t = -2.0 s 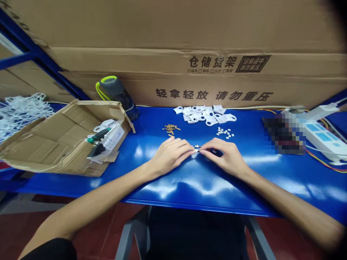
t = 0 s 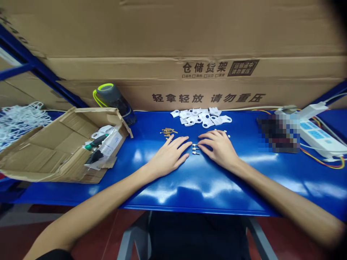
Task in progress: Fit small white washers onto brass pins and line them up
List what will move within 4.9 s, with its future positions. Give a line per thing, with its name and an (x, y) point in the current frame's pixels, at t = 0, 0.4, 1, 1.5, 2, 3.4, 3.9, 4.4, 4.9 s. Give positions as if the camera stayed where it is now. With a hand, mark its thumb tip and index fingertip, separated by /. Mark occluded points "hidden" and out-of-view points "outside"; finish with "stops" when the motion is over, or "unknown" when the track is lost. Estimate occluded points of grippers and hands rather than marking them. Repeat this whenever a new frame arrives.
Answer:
brass pin: hidden hidden hidden hidden (172, 140) (194, 154) stops
left hand: (189, 156)/(193, 144) (189, 156)/(194, 146) (189, 157)/(192, 142) (189, 157)/(191, 142) (174, 141)/(173, 137) (188, 155)/(191, 153) (191, 158)/(192, 155) stops
right hand: (200, 145)/(197, 147) (200, 146)/(197, 147) (203, 158)/(200, 137) (203, 158)/(199, 137) (221, 141)/(219, 138) (199, 160)/(199, 157) (200, 158)/(197, 156) (202, 155)/(199, 153) (201, 155)/(198, 153)

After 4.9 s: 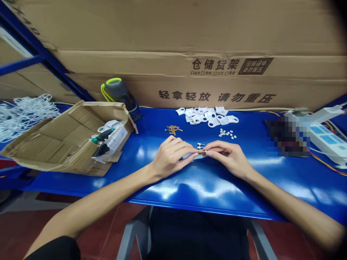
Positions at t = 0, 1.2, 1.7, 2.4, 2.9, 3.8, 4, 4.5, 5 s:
brass pin: (200, 152) (202, 153) (201, 155) (200, 155) (199, 151) (201, 141) stops
small white washer: (203, 152) (204, 153) (202, 156) (201, 155) (199, 151) (200, 141) stops
left hand: (196, 155)/(198, 152) (198, 155)/(199, 153) (196, 158)/(199, 156) (198, 158)/(201, 157) (195, 153)/(196, 152) (187, 152)/(194, 145) (187, 151)/(194, 144) (187, 151)/(194, 144) (193, 154)/(194, 139)
right hand: (207, 154)/(204, 151) (207, 155)/(204, 152) (207, 161)/(203, 159) (206, 158)/(201, 159) (206, 153)/(202, 154) (206, 141)/(204, 142) (206, 141)/(204, 142) (209, 142)/(206, 140) unknown

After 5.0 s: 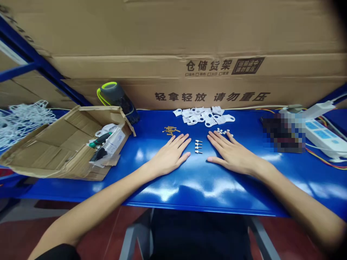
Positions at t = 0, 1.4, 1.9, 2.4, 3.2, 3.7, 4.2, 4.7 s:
brass pin: hidden hidden (182, 147) (182, 149) (188, 149) (182, 131) (172, 118) (184, 131)
left hand: (191, 154)/(192, 139) (174, 136)/(174, 137) (182, 149)/(184, 152) (182, 149)/(181, 150) (185, 149)/(185, 150) (178, 133)/(179, 133) (167, 121)/(168, 121) (180, 133)/(180, 133)

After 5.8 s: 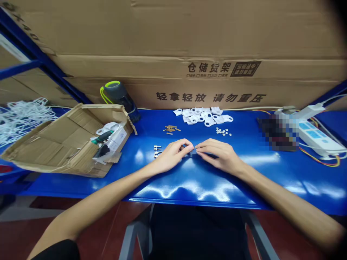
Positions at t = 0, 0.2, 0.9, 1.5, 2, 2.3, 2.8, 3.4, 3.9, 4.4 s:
left hand: (194, 146)/(193, 151) (195, 150)/(194, 150) (194, 148)/(193, 149) (193, 150)/(193, 150) (193, 152)/(194, 154) (194, 154)/(193, 155) (191, 152)/(191, 146) (191, 153)/(193, 139) stops
right hand: (201, 155)/(195, 155) (201, 154)/(195, 154) (202, 148)/(200, 145) (201, 152)/(196, 151) (198, 152)/(197, 153) (200, 153)/(194, 153) (199, 151)/(198, 152) (196, 158)/(194, 137) stops

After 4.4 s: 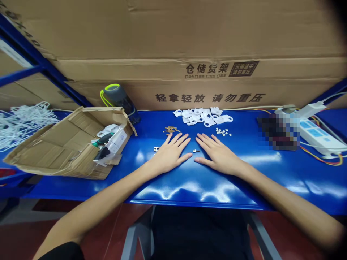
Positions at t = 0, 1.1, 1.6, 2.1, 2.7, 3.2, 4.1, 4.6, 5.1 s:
brass pin: hidden (185, 145) (188, 143) (193, 143) (196, 147) stops
small white washer: hidden hidden hidden (203, 142) (199, 146) (198, 148) (195, 151) stops
left hand: (192, 155)/(192, 139) (184, 145)/(184, 142) (186, 143)/(185, 144) (189, 144)/(189, 144) (192, 150)/(192, 149) (193, 150)/(192, 151) (193, 151)/(192, 151) (190, 148)/(190, 145) (190, 151)/(190, 149)
right hand: (196, 161)/(194, 139) (213, 137)/(208, 134) (220, 133)/(218, 132) (204, 142)/(203, 144) (202, 145)/(199, 146) (201, 147)/(198, 149) (198, 155)/(196, 155) (199, 148)/(198, 150) (200, 148)/(196, 149)

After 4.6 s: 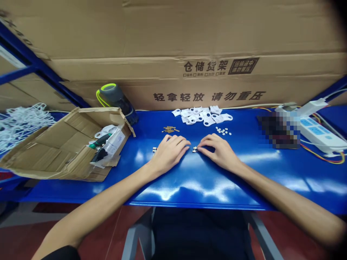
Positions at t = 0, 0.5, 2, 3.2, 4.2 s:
left hand: (189, 148)/(190, 145) (190, 151)/(189, 149) (195, 165)/(192, 140) (185, 146)/(188, 139) (183, 144)/(182, 145)
right hand: (198, 148)/(198, 150) (200, 148)/(196, 149) (202, 166)/(197, 138) (222, 139)/(212, 131) (208, 144)/(204, 145)

